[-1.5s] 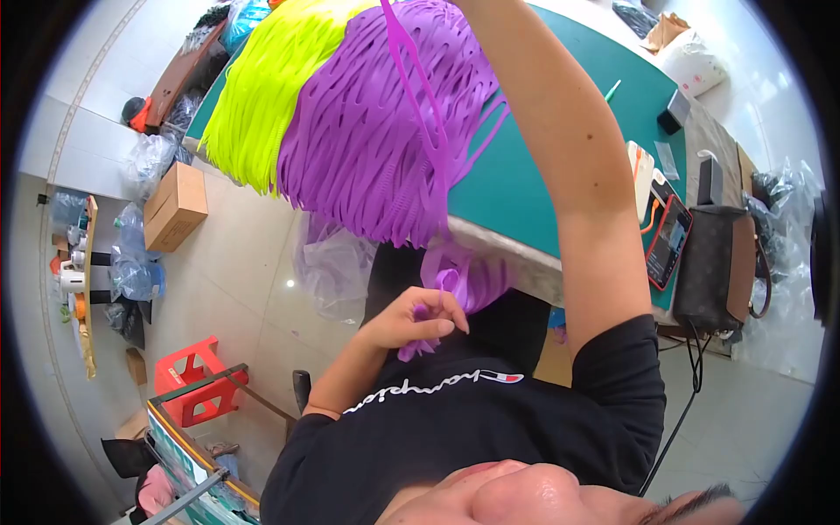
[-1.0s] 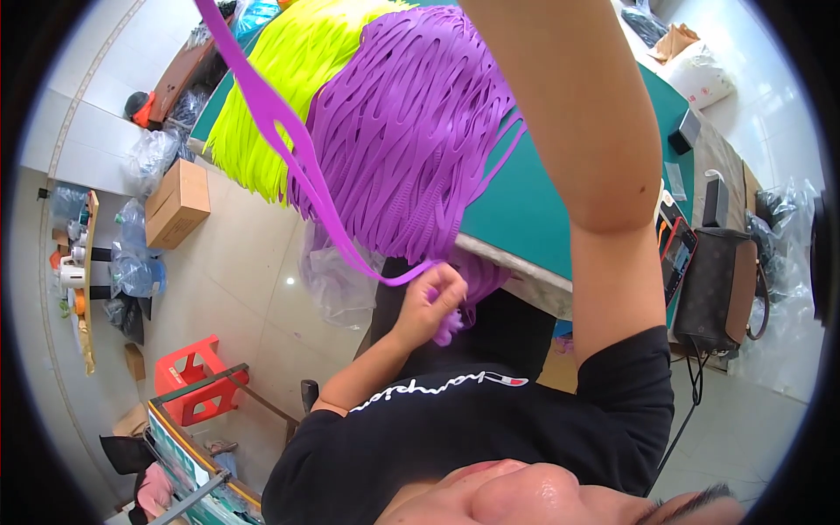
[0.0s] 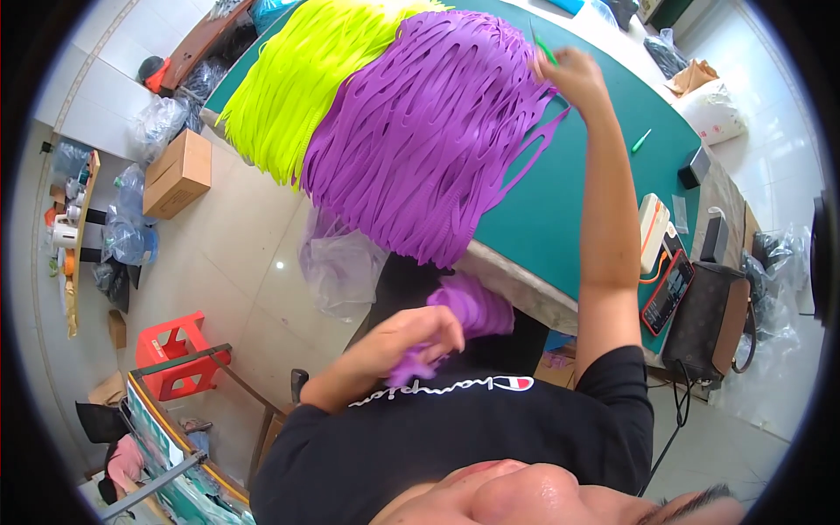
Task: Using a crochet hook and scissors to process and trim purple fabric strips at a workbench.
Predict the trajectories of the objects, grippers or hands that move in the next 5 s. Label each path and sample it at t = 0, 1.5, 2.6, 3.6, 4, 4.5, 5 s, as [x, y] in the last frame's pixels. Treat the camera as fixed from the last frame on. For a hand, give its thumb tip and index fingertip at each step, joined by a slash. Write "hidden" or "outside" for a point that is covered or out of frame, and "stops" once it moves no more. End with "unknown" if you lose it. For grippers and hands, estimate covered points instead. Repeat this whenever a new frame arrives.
green-handled crochet hook: [543, 49] [490, 317] [552, 323] [548, 360] [594, 381] [596, 329] [515, 401]
bunch of purple strips: [449, 325] [446, 336] [474, 347] [457, 348] [485, 349] [460, 353] [449, 344]
left hand: [435, 318]/[458, 345] [394, 271]/[443, 280] [491, 356]/[495, 333] [479, 352]/[479, 328] [463, 345]/[465, 334] [477, 354]/[478, 353] [472, 337]/[473, 334]
right hand: [532, 59]/[549, 73] [465, 325]/[468, 320] [530, 325]/[528, 325] [518, 356]/[514, 347] [591, 332]/[593, 327] [556, 317]/[557, 310] [484, 371]/[495, 367]

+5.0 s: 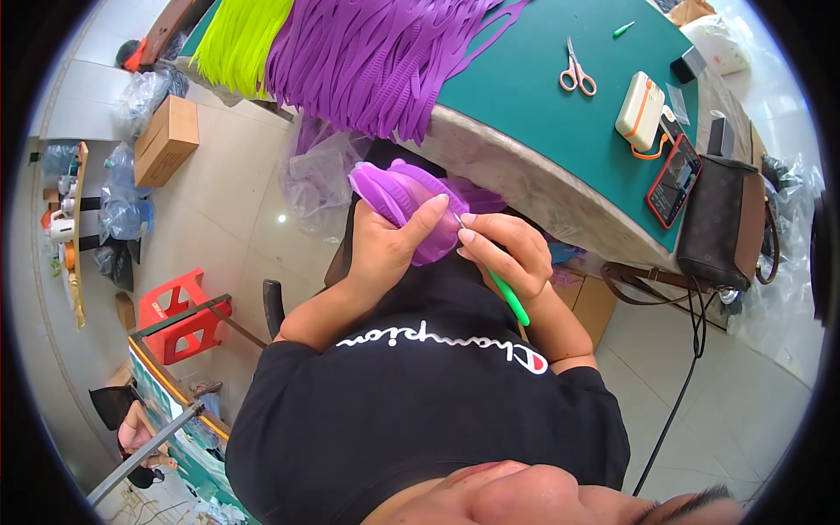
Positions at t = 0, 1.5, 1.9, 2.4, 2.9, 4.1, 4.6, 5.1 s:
green-handled crochet hook: [499, 281] hidden [633, 233] [459, 159] [515, 217] [636, 220] [580, 218] [491, 285]
bunch of purple strips: [411, 207] [404, 190] [391, 208] [338, 232] [401, 201] [453, 227] [413, 211] [403, 198]
left hand: [437, 198]/[440, 197] [348, 161]/[343, 148] [313, 189]/[353, 190] [271, 214]/[344, 137] [424, 200]/[431, 181] [437, 269]/[440, 243] [433, 197]/[435, 187] [431, 184]/[430, 186]
right hand: [458, 244]/[467, 230] [699, 234]/[679, 247] [626, 198]/[599, 190] [425, 154]/[419, 146] [474, 211]/[477, 200] [619, 162]/[628, 158] [545, 197]/[540, 191] [446, 239]/[460, 228]

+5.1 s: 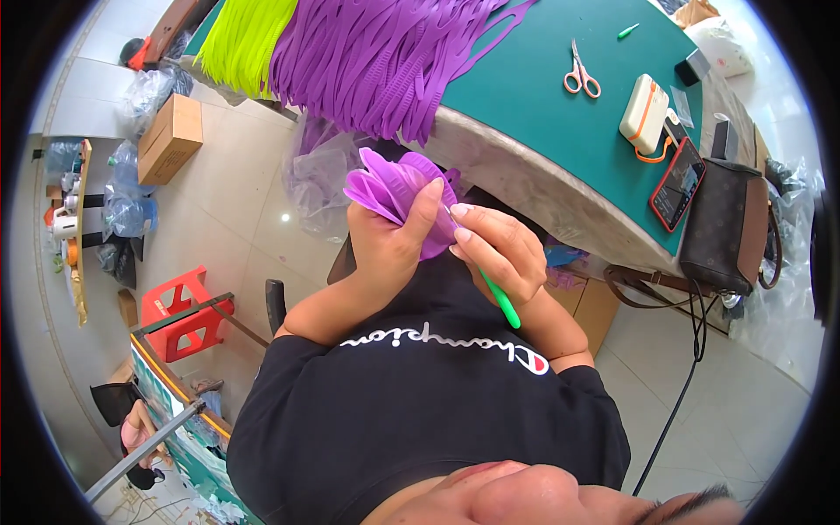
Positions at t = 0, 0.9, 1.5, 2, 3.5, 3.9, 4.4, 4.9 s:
green-handled crochet hook: [493, 287] [489, 282] [523, 217] [646, 271] [577, 261] [582, 256] [578, 258] [565, 272]
bunch of purple strips: [407, 199] [409, 196] [420, 196] [442, 215] [475, 230] stops
left hand: [435, 186]/[434, 188] [436, 186]/[434, 191] [444, 192]/[440, 190] [373, 168]/[373, 149] [481, 241]/[484, 210] [511, 238]/[513, 220] [507, 235]/[506, 193] [502, 238]/[506, 201]
right hand: [449, 241]/[463, 230] [453, 237]/[463, 229] [461, 211]/[496, 207] [631, 270]/[632, 258] [548, 244]/[536, 223] [561, 247]/[553, 241] [552, 246]/[549, 237] [535, 248]/[540, 239]

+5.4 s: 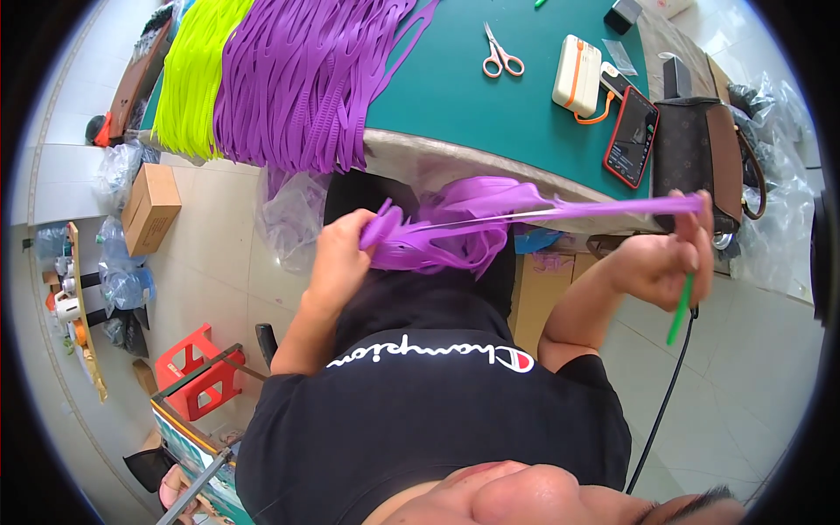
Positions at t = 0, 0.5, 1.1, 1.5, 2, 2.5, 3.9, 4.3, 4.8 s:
green-handled crochet hook: [681, 304] [559, 168] [488, 294] [478, 291] [472, 288] [502, 249] [486, 287] [473, 292] [504, 263]
bunch of purple strips: [446, 230] [425, 270] [411, 228] [403, 229] [398, 223] [409, 226] [402, 239] stops
left hand: [370, 236]/[376, 221] [353, 345]/[363, 334] [424, 213]/[422, 213] [420, 215]/[418, 215] [406, 215]/[404, 211] [430, 243]/[418, 207] [419, 226]/[419, 224] [416, 229]/[417, 227] [408, 224]/[408, 227]
right hand: [697, 257]/[704, 233] [533, 167]/[525, 161] [451, 257]/[457, 248] [445, 255]/[446, 246] [442, 260]/[443, 254] [449, 246]/[482, 241] [448, 264]/[446, 250] [435, 263]/[437, 254] [454, 249]/[457, 249]

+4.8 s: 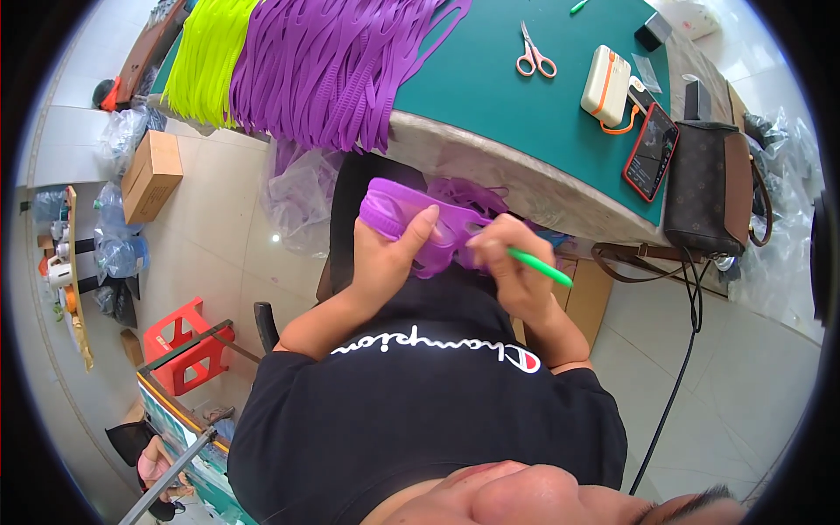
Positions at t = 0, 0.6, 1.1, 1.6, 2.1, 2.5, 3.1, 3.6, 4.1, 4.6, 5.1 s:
green-handled crochet hook: [528, 260] [516, 222] [550, 236] [523, 241] [505, 236] [471, 277] [463, 279] [454, 266] [479, 224] [504, 217] [511, 236]
bunch of purple strips: [420, 226] [437, 229] [437, 215] [426, 227] [407, 204] [392, 209] [388, 207] [385, 207] [402, 205] [417, 206] [429, 212]
left hand: [433, 210]/[433, 214] [447, 233]/[439, 219] [413, 212]/[417, 198] [423, 207]/[432, 205] [409, 197]/[417, 185] [410, 203]/[408, 192] [411, 202]/[406, 197] [415, 204]/[411, 199] [419, 204]/[415, 193] [419, 197]/[412, 186] [435, 208]/[441, 204]
right hand: [479, 242]/[482, 241] [465, 226]/[493, 221] [503, 240]/[536, 234] [476, 238]/[501, 234] [458, 219]/[477, 215] [432, 243]/[434, 227] [428, 236]/[430, 227] [432, 222]/[435, 213] [450, 196]/[453, 198] [463, 200]/[459, 206] [474, 222]/[472, 225]

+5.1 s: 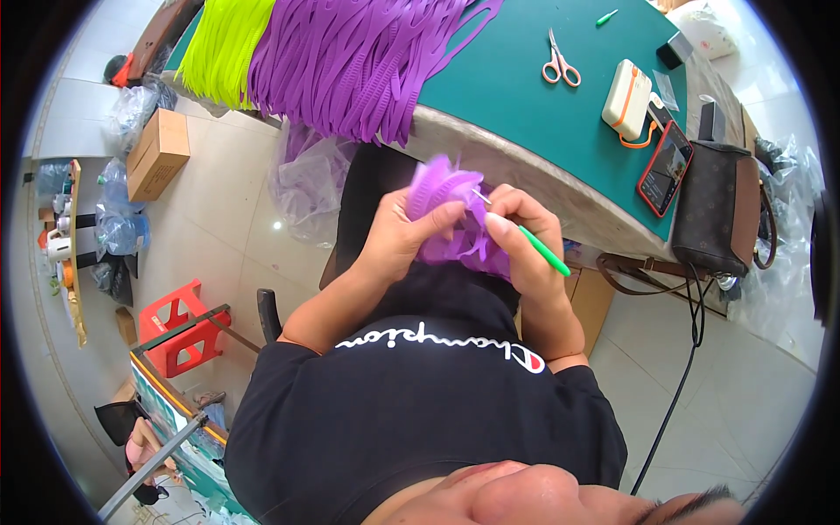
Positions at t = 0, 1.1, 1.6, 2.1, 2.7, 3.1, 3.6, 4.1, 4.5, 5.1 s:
green-handled crochet hook: [532, 240] hidden hidden [508, 246] [503, 206] [498, 210] [603, 229] [555, 157] [515, 220] [462, 278]
bunch of purple strips: [450, 210] [419, 211] [388, 222] [345, 209] [373, 206] [369, 208] [393, 219] [339, 250] [400, 210] [373, 201]
left hand: [456, 206]/[461, 203] [181, 184]/[190, 172] [84, 260]/[89, 256] [321, 209]/[323, 150] [404, 219]/[392, 161] [402, 215]/[390, 161] [370, 248]/[376, 225] [247, 315]/[266, 286] [358, 189]/[387, 179] [386, 193]/[385, 193]
right hand: [497, 223]/[494, 226] [740, 235]/[731, 233] [749, 204]/[739, 200] [478, 238]/[468, 223] [447, 212]/[440, 205] [440, 213]/[435, 205] [571, 156]/[576, 147] [512, 143]/[506, 137] [463, 197]/[462, 187] [418, 230]/[429, 225]

